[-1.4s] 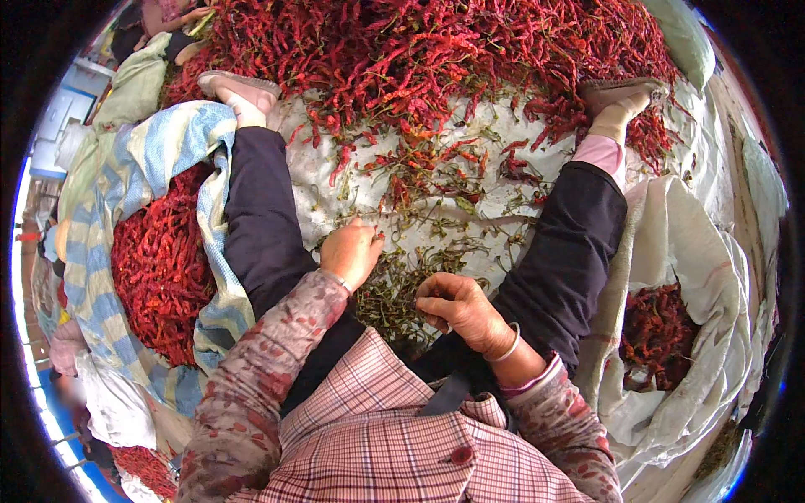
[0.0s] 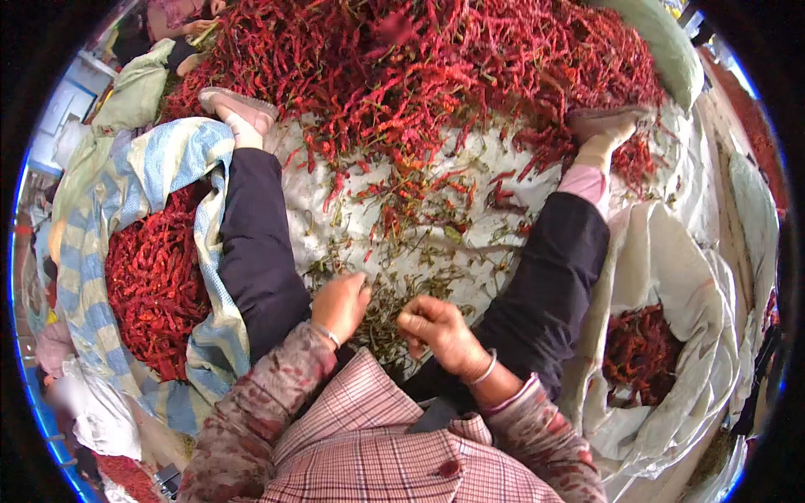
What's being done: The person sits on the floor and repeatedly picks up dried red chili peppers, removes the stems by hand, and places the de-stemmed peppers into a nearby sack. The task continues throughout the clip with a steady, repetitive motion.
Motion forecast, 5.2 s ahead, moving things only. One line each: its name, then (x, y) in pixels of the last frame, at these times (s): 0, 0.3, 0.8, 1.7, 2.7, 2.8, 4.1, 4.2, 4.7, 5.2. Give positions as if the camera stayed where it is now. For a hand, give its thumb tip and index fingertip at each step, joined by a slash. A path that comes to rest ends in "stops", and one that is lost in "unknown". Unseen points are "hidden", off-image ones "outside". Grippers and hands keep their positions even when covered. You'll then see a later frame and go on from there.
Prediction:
handful of dried red chili scraps: (416, 343) (419, 334) (420, 317) (412, 319) (425, 314) (425, 311) (439, 309) (436, 308) (422, 319) (421, 317)
small dark red chili piece: hidden hidden hidden hidden hidden hidden (378, 264) (379, 264) (409, 269) (400, 286)
left hand: (367, 288)/(363, 283) (374, 235)/(364, 232) (394, 273)/(390, 267) (367, 245)/(362, 248) (373, 248)/(373, 252) (378, 254)/(378, 257) (371, 264)/(373, 263) (373, 265)/(375, 263) (402, 274)/(407, 277) (392, 291)/(394, 295)
right hand: (401, 316)/(401, 324) (407, 307)/(404, 309) (413, 289)/(410, 298) (404, 294)/(405, 300) (413, 289)/(413, 292) (413, 287)/(412, 287) (436, 285)/(440, 286) (431, 283)/(434, 284) (416, 294)/(418, 297) (420, 292)/(418, 295)

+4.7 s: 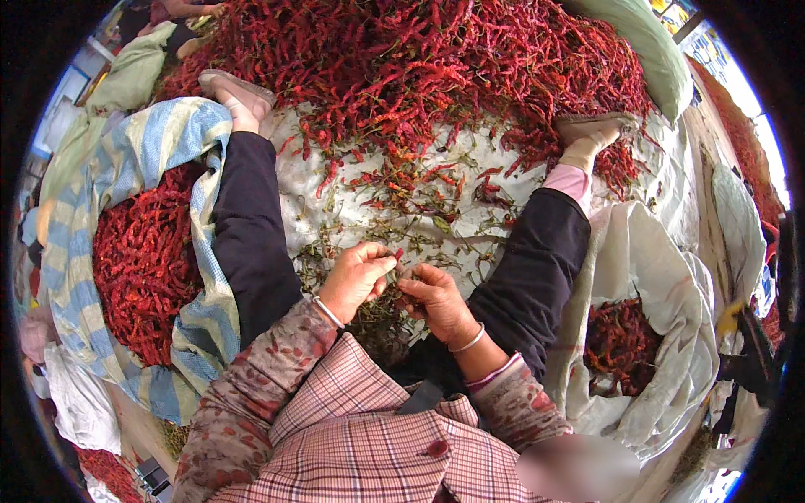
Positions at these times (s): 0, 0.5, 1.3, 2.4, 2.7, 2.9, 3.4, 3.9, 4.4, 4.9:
handful of dried red chili scraps: (410, 303) (409, 301) (415, 302) (400, 310) (411, 308) (416, 305) (416, 308) (415, 305) (421, 286) (408, 293)
small dark red chili piece: (399, 254) (390, 271) hidden hidden hidden hidden hidden hidden hidden hidden
pale yellowish chili piece: hidden hidden hidden hidden hidden hidden hidden (379, 186) (407, 243) hidden
left hand: (392, 258)/(396, 262) (381, 276)/(384, 279) (403, 216)/(404, 208) (372, 219)/(367, 216) (382, 225)/(372, 223) (379, 243)/(375, 236) (399, 188)/(395, 184) (369, 197)/(368, 198) (393, 253)/(391, 249) (380, 215)/(384, 204)
right hand: (405, 279)/(407, 282) (409, 277)/(406, 280) (410, 277)/(411, 280) (397, 297)/(395, 298) (406, 289)/(404, 289) (409, 289)/(410, 283) (404, 285)/(405, 284) (402, 284)/(406, 288) (422, 257)/(418, 261) (408, 270)/(405, 279)

